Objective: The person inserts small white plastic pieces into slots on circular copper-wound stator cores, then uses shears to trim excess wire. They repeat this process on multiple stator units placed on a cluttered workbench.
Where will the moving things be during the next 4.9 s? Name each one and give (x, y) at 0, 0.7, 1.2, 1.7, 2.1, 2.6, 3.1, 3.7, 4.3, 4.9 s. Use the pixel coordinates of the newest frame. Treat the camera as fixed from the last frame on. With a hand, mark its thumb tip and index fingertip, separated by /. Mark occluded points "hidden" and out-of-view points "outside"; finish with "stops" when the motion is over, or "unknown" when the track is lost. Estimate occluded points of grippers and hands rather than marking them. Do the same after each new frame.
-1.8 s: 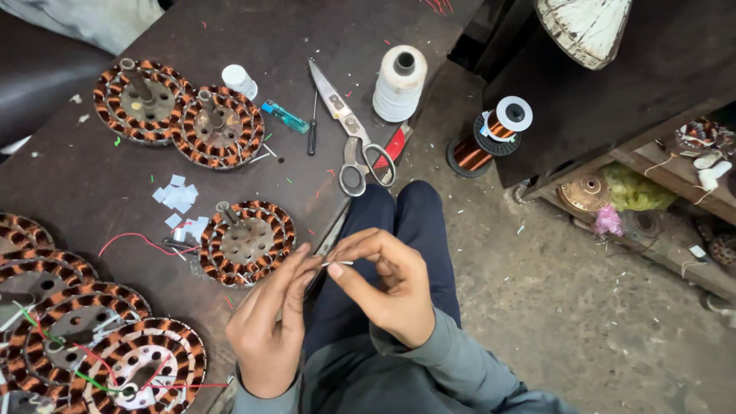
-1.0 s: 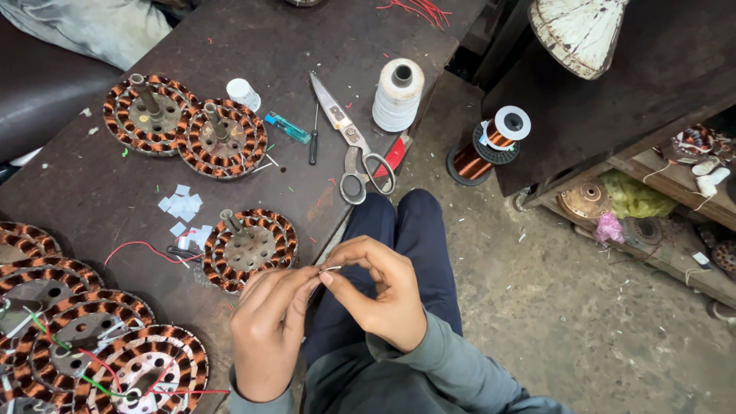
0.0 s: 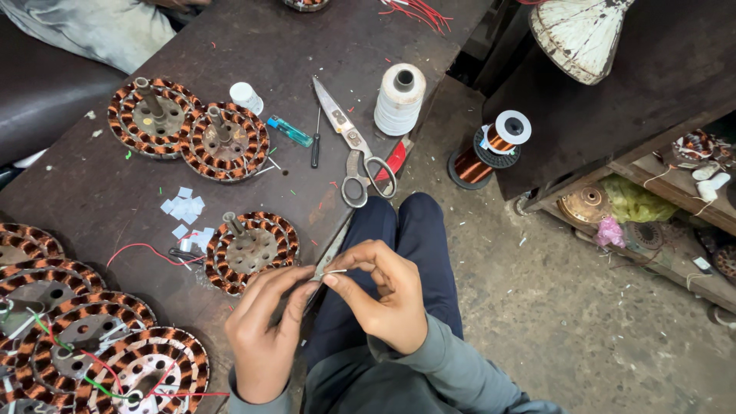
small white plastic sleeve: (335, 271) (324, 285) (317, 279) (300, 273) (287, 269) (272, 265) (275, 273) (274, 275) (269, 275) (286, 269)
left hand: (307, 285)/(302, 273) (302, 288)/(301, 277) (304, 286)/(299, 275) (299, 287)/(294, 273) (270, 297)/(261, 285) (260, 318)/(237, 314) (269, 293)/(251, 277) (273, 290)/(250, 275) (275, 292)/(252, 276) (270, 290)/(241, 275)
right hand: (330, 280)/(338, 266) (319, 294)/(324, 280) (333, 280)/(342, 272) (332, 287)/(342, 280) (308, 281)/(301, 267) (284, 265)/(284, 255) (286, 269)/(286, 261) (291, 270)/(283, 264) (283, 272)/(277, 263) (306, 255)/(309, 251)

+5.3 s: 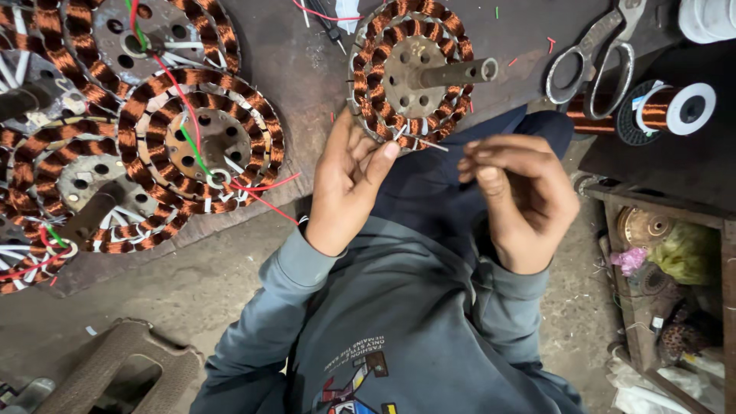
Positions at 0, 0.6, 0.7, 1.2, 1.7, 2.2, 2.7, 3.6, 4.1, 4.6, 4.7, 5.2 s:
copper-wound stator with shaft: (412, 76) (411, 73) (412, 74) (411, 74) (411, 76) (411, 76) (414, 99) stops
left hand: (391, 149)/(367, 93) (393, 147)/(369, 91) (393, 147)/(369, 91) (392, 148)/(372, 94) (393, 150)/(370, 93) (393, 151)/(367, 92) (361, 171)/(353, 127) (377, 267)/(399, 264) (377, 230)/(398, 212) (405, 165)/(392, 148) (410, 160)/(397, 145) (436, 204)/(435, 187)
right hand: (484, 168)/(488, 165) (437, 149)/(444, 139) (437, 145)/(443, 139) (433, 147)/(439, 139) (429, 150)/(434, 138) (429, 150)/(439, 130) (472, 182)/(489, 163) (535, 25)/(556, 27) outside outside outside (496, 8)/outside

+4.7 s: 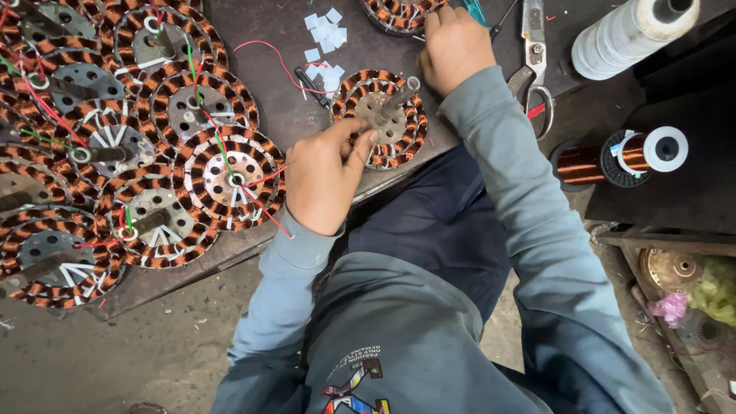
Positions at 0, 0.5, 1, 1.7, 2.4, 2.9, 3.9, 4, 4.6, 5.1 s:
small white plastic sleeve: hidden hidden hidden (469, 109) (451, 113) (458, 111) stops
left hand: (372, 133)/(363, 128) (385, 141)/(380, 127) (393, 136)/(387, 122) (411, 130)/(406, 116) (416, 130)/(409, 114) (418, 134)/(412, 117) (422, 138)/(417, 122) stops
right hand: (430, 48)/(435, 32) (426, 54)/(428, 35) (429, 52)/(434, 31) (462, 120)/(477, 103) (448, 124)/(460, 118) (454, 124)/(464, 118) (462, 121)/(463, 114) stops

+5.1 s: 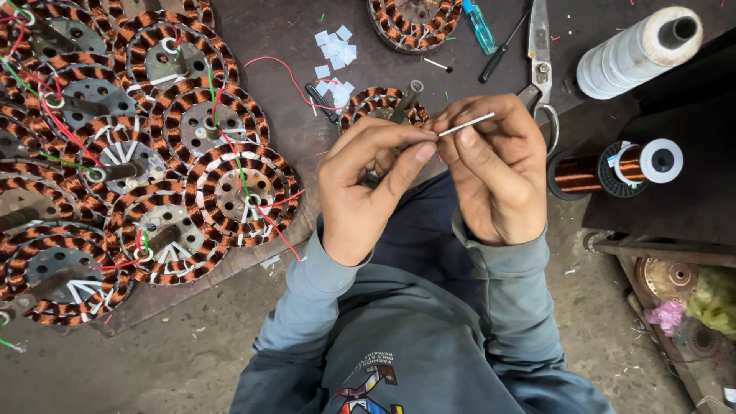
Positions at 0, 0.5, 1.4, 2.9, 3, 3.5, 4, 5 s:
left hand: (428, 152)/(422, 134) (428, 151)/(423, 133) (426, 160)/(416, 126) (403, 150)/(396, 131) (405, 158)/(399, 131) (391, 134)/(390, 122) stops
right hand: (467, 134)/(467, 127) (466, 136)/(468, 131) (453, 140)/(458, 130) (433, 126)/(439, 123) (428, 122)/(434, 120) (400, 151)/(410, 125) (397, 154)/(408, 142) (387, 188)/(388, 166)

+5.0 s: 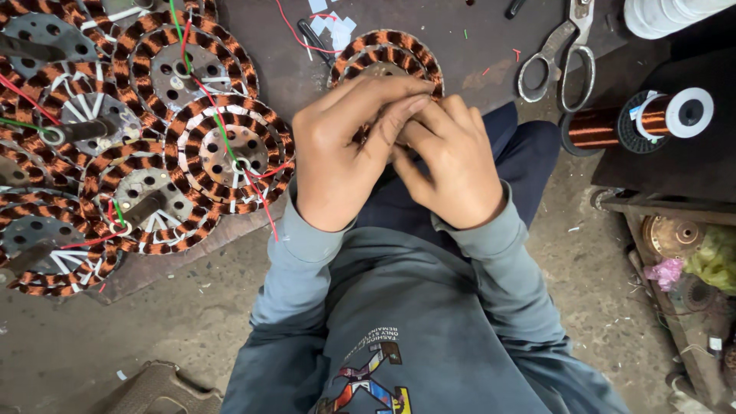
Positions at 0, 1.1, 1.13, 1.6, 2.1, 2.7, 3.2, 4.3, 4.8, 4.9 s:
small white plastic sleeve: hidden hidden hidden hidden outside (494, 85) (500, 130) (493, 135) (507, 137) (504, 139)
left hand: (412, 100)/(415, 84) (386, 144)/(382, 133) (386, 144)/(382, 133) (390, 147)/(385, 134) (389, 144)/(385, 120) (408, 128)/(401, 119) (447, 129)/(443, 113) (436, 146)/(429, 135) (443, 147)/(438, 135) (442, 147)/(438, 135)
right hand: (397, 157)/(400, 131) (437, 139)/(454, 107) (437, 139)/(454, 107) (455, 131)/(469, 99) outside (503, 91)/(512, 89) (503, 138)/(502, 126) (489, 141)/(515, 130) (505, 140)/(540, 131) (502, 142)/(537, 135)

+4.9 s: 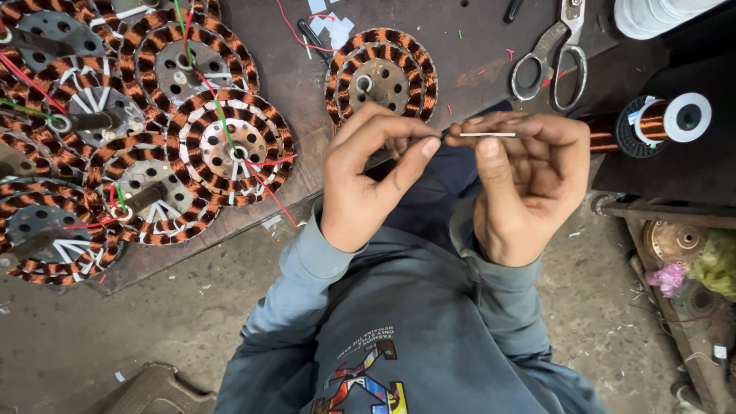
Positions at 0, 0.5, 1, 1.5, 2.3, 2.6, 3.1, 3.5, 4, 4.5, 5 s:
copper-wound stator with shaft: (381, 85) (381, 85) (381, 85) (381, 85) (381, 85) (381, 85) (381, 85) (381, 85) (384, 85) (405, 80) (396, 81)
small white plastic sleeve: (488, 135) (475, 137) (469, 136) (464, 135) (449, 135) (434, 138) (384, 143) (368, 133) (383, 122) (398, 115) (399, 113)
left hand: (431, 144)/(427, 132) (431, 142)/(426, 128) (428, 143)/(424, 128) (408, 144)/(408, 126) (409, 151)/(405, 141) (415, 148)/(408, 133) (382, 151)/(372, 128) (380, 168)/(374, 149) (382, 167)/(372, 154) (387, 150)/(367, 119) (382, 139)/(344, 95)
right hand: (488, 138)/(521, 132) (479, 142)/(510, 134) (468, 142)/(498, 137) (463, 143)/(488, 137) (450, 142)/(469, 136) (436, 148)/(451, 135) (411, 180)/(420, 173) (413, 182)/(415, 176) (389, 133)/(390, 116) (407, 124)/(408, 115) (405, 115)/(405, 108)

